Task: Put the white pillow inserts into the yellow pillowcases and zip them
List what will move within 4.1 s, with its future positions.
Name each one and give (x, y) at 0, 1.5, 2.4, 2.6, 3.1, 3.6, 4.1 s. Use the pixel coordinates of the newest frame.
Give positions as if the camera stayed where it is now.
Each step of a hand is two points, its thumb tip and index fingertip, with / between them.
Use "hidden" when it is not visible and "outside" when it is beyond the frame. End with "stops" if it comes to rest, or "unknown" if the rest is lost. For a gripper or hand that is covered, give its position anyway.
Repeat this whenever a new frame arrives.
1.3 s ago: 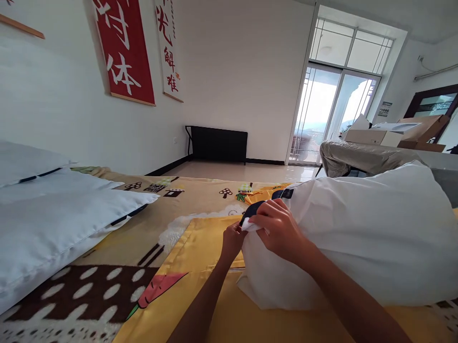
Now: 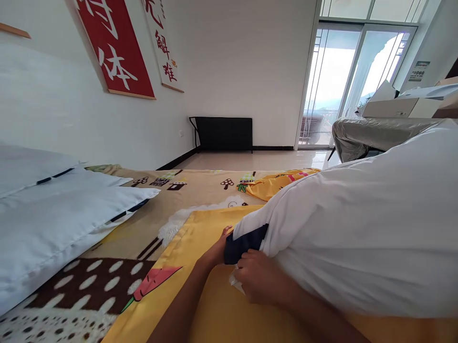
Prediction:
white pillow insert: (361, 229) (358, 228) (357, 227) (358, 226) (361, 226) (364, 227) (374, 231)
left hand: (238, 254)/(246, 240) (266, 235)/(259, 226) (260, 238)/(271, 240) (261, 239)/(271, 241) (260, 237)/(268, 243) (268, 248)/(274, 225) (271, 252)/(269, 253)
right hand: (243, 285)/(244, 286) (281, 209)/(283, 213) (269, 229)/(267, 239) (268, 230)/(265, 238) (272, 241)/(261, 235) (313, 214)/(300, 212) (328, 221)/(311, 214)

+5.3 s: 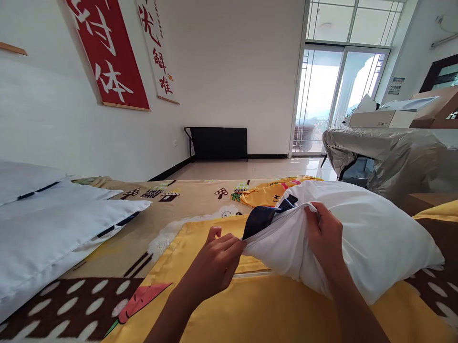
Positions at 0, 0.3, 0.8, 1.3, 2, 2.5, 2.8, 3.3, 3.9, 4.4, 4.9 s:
white pillow insert: (352, 236) (349, 238) (344, 239) (337, 233) (334, 231) (339, 233) (341, 235) (339, 234) (343, 236) (349, 241) hidden
yellow carrot-print pillowcase: (261, 300) (261, 300) (261, 300) (261, 300) (261, 300) (261, 300) (261, 300) (261, 300) (261, 300) (261, 300) (256, 324)
left hand: (237, 251)/(245, 256) (239, 240)/(244, 239) (270, 267)/(266, 242) (248, 234)/(247, 248) (242, 233)/(238, 246) (262, 251)/(256, 265) (263, 254)/(270, 255) (248, 234)/(241, 252) (253, 241)/(250, 253) (240, 244)/(246, 251) (276, 315)/(278, 298)
right hand: (310, 208)/(304, 210) (295, 220)/(285, 220) (266, 246)/(258, 256) (277, 282)/(254, 243) (279, 236)/(272, 243) (271, 230)/(264, 233) (277, 228)/(275, 236) (266, 237)/(252, 227) (261, 230)/(261, 237) (301, 221)/(298, 229) unknown

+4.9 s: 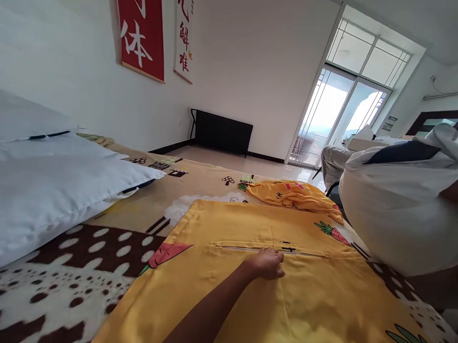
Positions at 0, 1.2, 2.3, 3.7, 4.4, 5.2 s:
white pillow insert: hidden (344, 254) (344, 245) (350, 248) (358, 252) (366, 255)
yellow carrot-print pillowcase: (268, 281) hidden (229, 297) (250, 291) (258, 300) (267, 293)

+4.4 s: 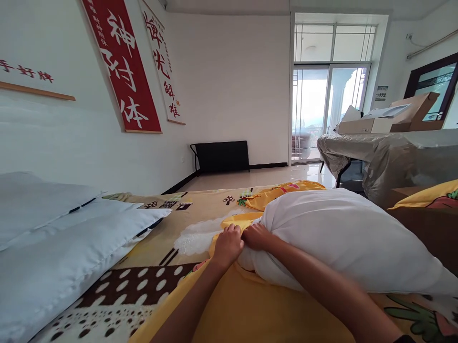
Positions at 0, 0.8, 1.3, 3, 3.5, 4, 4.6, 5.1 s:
white pillow insert: (343, 238) (351, 239) (352, 240) (357, 240) (352, 244) (346, 249) (364, 253) (360, 248)
yellow carrot-print pillowcase: (254, 305) (261, 298) (262, 303) (259, 315) (263, 315) (249, 299) (241, 311) (238, 278)
left hand: (236, 237)/(238, 236) (247, 225)/(246, 222) (251, 229)/(251, 228) (264, 208)/(268, 203) (261, 227)/(262, 225) (263, 237)/(264, 239) (273, 206)/(272, 203) (292, 208)/(294, 205)
right hand: (245, 238)/(247, 240) (250, 240)/(250, 236) (267, 240)/(270, 233) (251, 272)/(253, 273) unknown

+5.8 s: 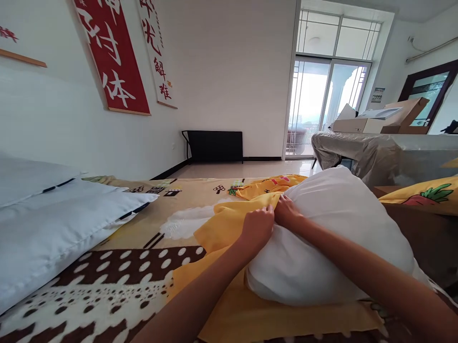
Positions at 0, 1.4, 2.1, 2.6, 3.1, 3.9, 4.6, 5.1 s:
white pillow insert: hidden (329, 227) (326, 229) (325, 233) (327, 224) (300, 218) stops
yellow carrot-print pillowcase: (229, 286) (246, 288) (244, 283) (235, 257) (259, 242) (246, 248) (240, 240) (242, 238)
left hand: (266, 216)/(267, 212) (239, 250)/(255, 223) (250, 222)/(260, 213) (221, 215)/(220, 231) (239, 191)/(238, 187) (226, 226)/(230, 230) (213, 223)/(214, 233) (215, 221)/(217, 231)

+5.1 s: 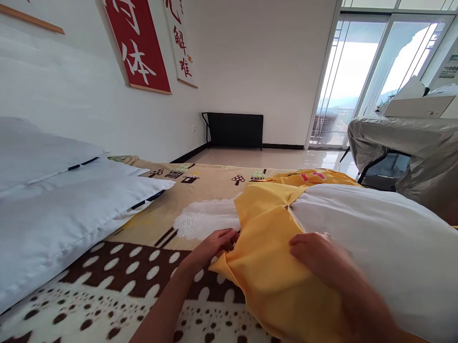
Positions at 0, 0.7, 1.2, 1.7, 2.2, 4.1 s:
yellow carrot-print pillowcase: (276, 267) (269, 271) (273, 267) (274, 264) (282, 263) (279, 248)
left hand: (237, 233)/(240, 246) (235, 237)/(237, 250) (260, 246)/(259, 244) unknown
right hand: (296, 247)/(291, 249) (274, 259)/(267, 257) (279, 268)/(271, 274) (278, 257)/(270, 264) (283, 238)/(283, 240) (254, 272)/(255, 277)

